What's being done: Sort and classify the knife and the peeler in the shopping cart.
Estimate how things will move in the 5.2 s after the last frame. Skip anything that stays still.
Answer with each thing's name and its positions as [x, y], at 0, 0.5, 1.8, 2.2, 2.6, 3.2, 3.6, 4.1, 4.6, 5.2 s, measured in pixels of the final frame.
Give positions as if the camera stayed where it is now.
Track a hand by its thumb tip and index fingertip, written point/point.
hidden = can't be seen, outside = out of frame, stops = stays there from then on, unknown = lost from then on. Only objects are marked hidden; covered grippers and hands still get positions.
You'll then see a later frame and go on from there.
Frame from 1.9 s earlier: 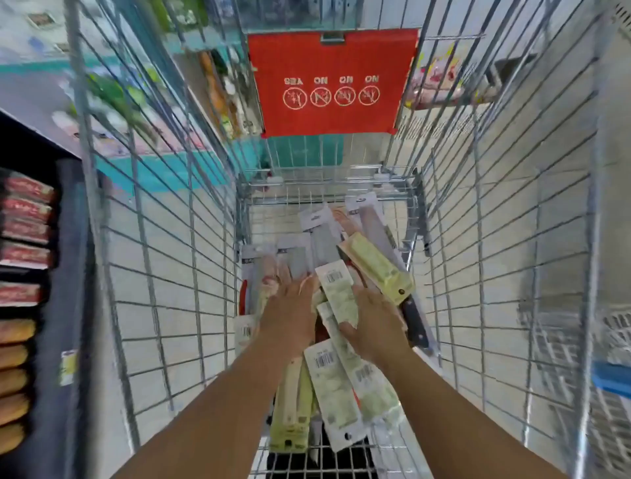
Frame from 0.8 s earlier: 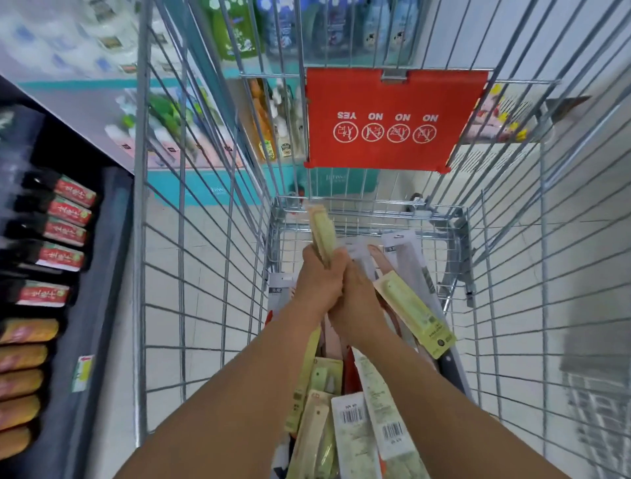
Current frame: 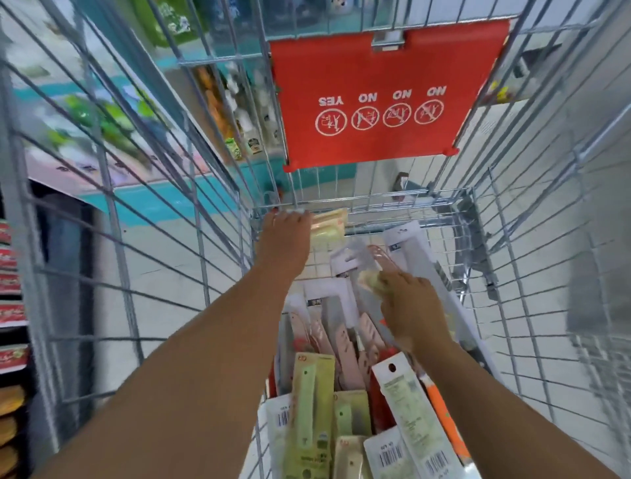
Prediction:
yellow carded small knife: [321, 225] [301, 222] [301, 222] [301, 222] [301, 222] hidden hidden hidden hidden hidden
yellow carded small knife: [394, 294] [345, 247] [318, 235] [318, 235] [318, 235] hidden hidden hidden hidden hidden
yellow carded small knife: [311, 415] [311, 415] [332, 388] [324, 370] [328, 271] [304, 220] [309, 233] [310, 240] stops
carded knife with white barcode back: [416, 420] [416, 420] [411, 406] [418, 421] [354, 295] [328, 231] [329, 254] [314, 272] stops
carded knife with white barcode back: [390, 457] [390, 457] [390, 457] [390, 457] [390, 457] [390, 457] [390, 457] [400, 474] [389, 458] [411, 443]
bunch of yellow carded knives: [351, 444] [351, 444] [351, 444] [351, 444] [351, 444] [351, 444] [351, 444] [357, 448] [352, 444] [364, 446]
left hand: [290, 234]/[306, 210] [330, 246]/[321, 228] [315, 417]/[295, 361] [321, 398]/[309, 367] [315, 292]/[310, 262] [285, 261]/[303, 214] [309, 287]/[309, 232] [389, 466]/[340, 381] [355, 459]/[330, 433] [378, 456]/[359, 413]
right hand: [390, 296]/[378, 270] [359, 270]/[352, 239] [388, 417]/[406, 364] [394, 397]/[401, 382] [380, 287]/[388, 292] [346, 240]/[340, 234] [351, 276]/[355, 247] [391, 452]/[401, 392] [382, 478]/[399, 432] [408, 434]/[421, 415]

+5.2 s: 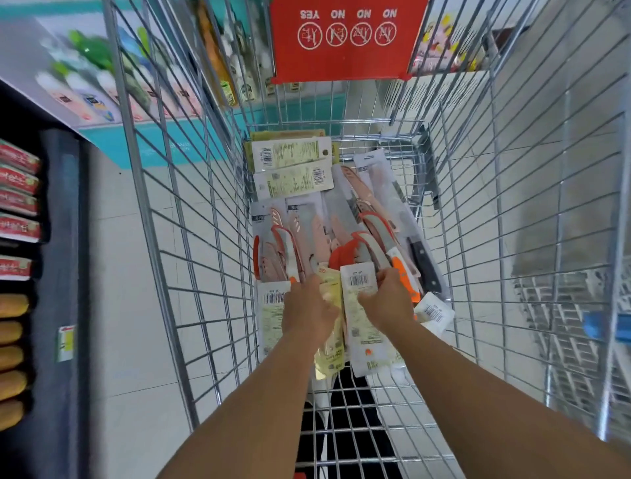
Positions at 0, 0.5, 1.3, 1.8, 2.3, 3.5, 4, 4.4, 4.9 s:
carded knife with white barcode back: [365, 316] [348, 242] [302, 142] [299, 139] [304, 137] stops
bunch of yellow carded knives: [329, 326] [307, 235] [276, 166] [281, 161] [292, 167] stops
carded knife with white barcode back: [272, 316] [272, 316] hidden hidden hidden [279, 334] [343, 208] [335, 168] [311, 191]
packaged black-handled knife: [399, 222] [399, 222] [399, 222] [399, 222] [399, 222] [399, 222] [399, 222] [399, 222] [392, 205]
left hand: [335, 306]/[324, 280] [310, 219]/[296, 207] [285, 159]/[259, 165] [285, 169]/[257, 151] [306, 240]/[283, 207] [281, 310]/[270, 288] [344, 233]/[330, 193] [319, 186]/[323, 139] [306, 170]/[311, 123]
right hand: [360, 293]/[371, 281] [354, 219]/[348, 215] [313, 152]/[293, 131] [313, 159]/[310, 126] [333, 228]/[333, 196] [327, 307]/[320, 280] [344, 214]/[339, 209] [349, 178]/[345, 176] [406, 238]/[410, 214]

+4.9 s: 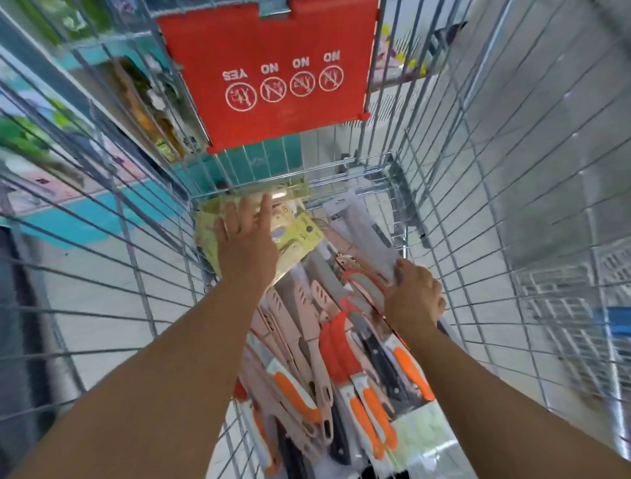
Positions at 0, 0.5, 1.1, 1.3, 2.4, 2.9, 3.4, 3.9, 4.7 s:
carded knife packs with white backs: [424, 433] [424, 433] [424, 433] [424, 433] [424, 433] [424, 433] [424, 433] [424, 433] [400, 399]
packaged black-handled knife: [375, 247] [373, 250] [375, 237] [377, 231] [386, 239] stops
bunch of orange-handled knives: [355, 380] [355, 380] [355, 380] [355, 380] [368, 382] [370, 378] [374, 382] [363, 411] [349, 462]
left hand: [271, 239]/[264, 187] [380, 294]/[394, 262] [369, 303]/[377, 275] [364, 305]/[376, 275] [367, 366]/[320, 340] [347, 379]/[331, 370] [365, 345]/[370, 355] [379, 374]/[368, 387] outside/[353, 439]
right hand: [401, 292]/[398, 261] [415, 309]/[418, 292] [409, 307]/[418, 259] [407, 293]/[409, 253] [389, 357]/[406, 325] [396, 357]/[404, 336] [382, 368]/[382, 365] [412, 409]/[380, 393] [433, 389]/[437, 372]

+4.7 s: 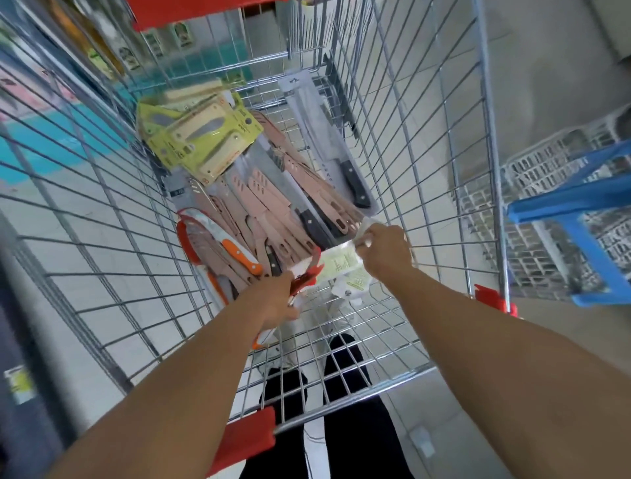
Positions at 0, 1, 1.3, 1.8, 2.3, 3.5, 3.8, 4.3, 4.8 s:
carded knife packs with white backs: [335, 263] [331, 258] [330, 225] [272, 153] [201, 79] [174, 104] stops
bunch of orange-handled knives: [288, 296] [292, 312] stops
left hand: [298, 312]/[293, 286] [298, 266]/[295, 254] [326, 253]/[310, 206] [267, 163]/[269, 150] [201, 98]/[181, 86] [286, 228]/[305, 192] [277, 240]/[289, 205] [271, 247]/[287, 218] [265, 254]/[285, 222]
right hand: [359, 248]/[364, 237] [352, 242]/[361, 230] [337, 204]/[341, 176] [290, 110]/[292, 120] [204, 108]/[214, 70] [321, 221]/[321, 196] [308, 232]/[312, 204] [316, 228]/[319, 209] [322, 250]/[331, 221]

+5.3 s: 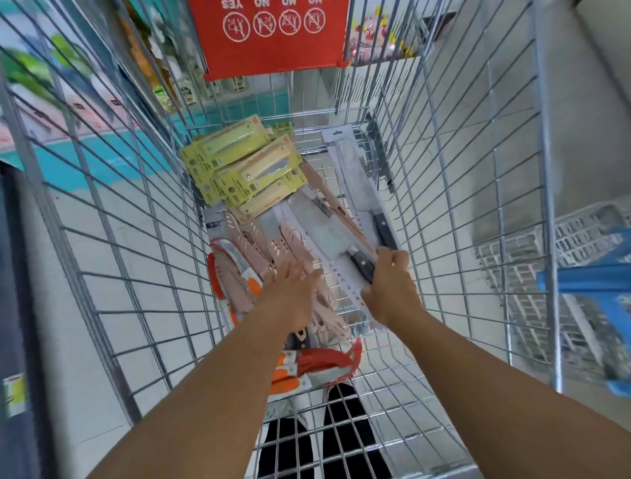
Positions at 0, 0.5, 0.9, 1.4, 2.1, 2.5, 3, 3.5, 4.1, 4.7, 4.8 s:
packaged black-handled cleaver: [335, 247] [368, 209] [361, 183] [365, 198] [365, 198] [365, 198] [365, 198] hidden hidden hidden hidden
packaged black-handled cleaver: hidden hidden [341, 218] [341, 218] [315, 241] [317, 244] [344, 239] [376, 185] [365, 184] [371, 199] [371, 199]
left hand: [298, 298]/[319, 259] [371, 243]/[370, 223] [335, 245]/[341, 217] [307, 281]/[312, 253] [309, 292]/[315, 272] [315, 287]/[320, 265] [343, 267]/[329, 261] [371, 234]/[363, 202] [365, 244]/[368, 207] [276, 298]/[256, 273] [278, 299]/[252, 274]
right hand: [365, 285]/[379, 255] [389, 279]/[403, 236] [380, 246]/[391, 203] [337, 259]/[335, 226] [325, 289]/[339, 252] [333, 288]/[355, 266] [361, 287]/[369, 261] [393, 241]/[400, 210] [378, 235]/[390, 196] [284, 303]/[283, 265] [287, 303]/[287, 263]

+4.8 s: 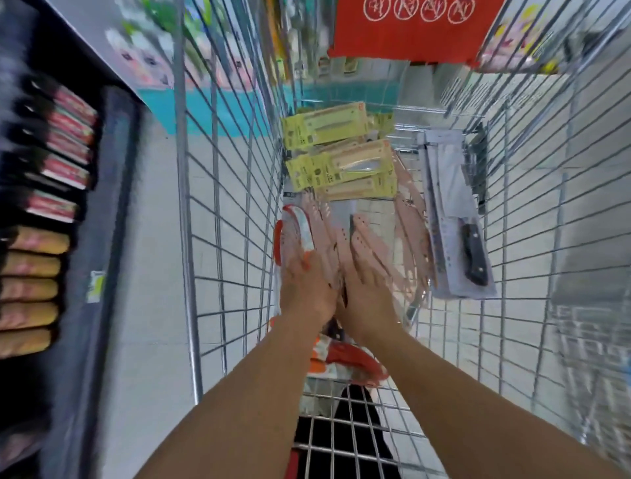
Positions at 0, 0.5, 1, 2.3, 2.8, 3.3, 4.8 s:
bunch of pink knives: [367, 257] [364, 260] [369, 259] [429, 316] stops
right hand: [337, 290]/[348, 252] [361, 295]/[379, 271] [375, 292]/[381, 277] [450, 361]/[448, 339] [390, 320]/[388, 288] [373, 308]/[375, 284] [325, 277]/[342, 245]

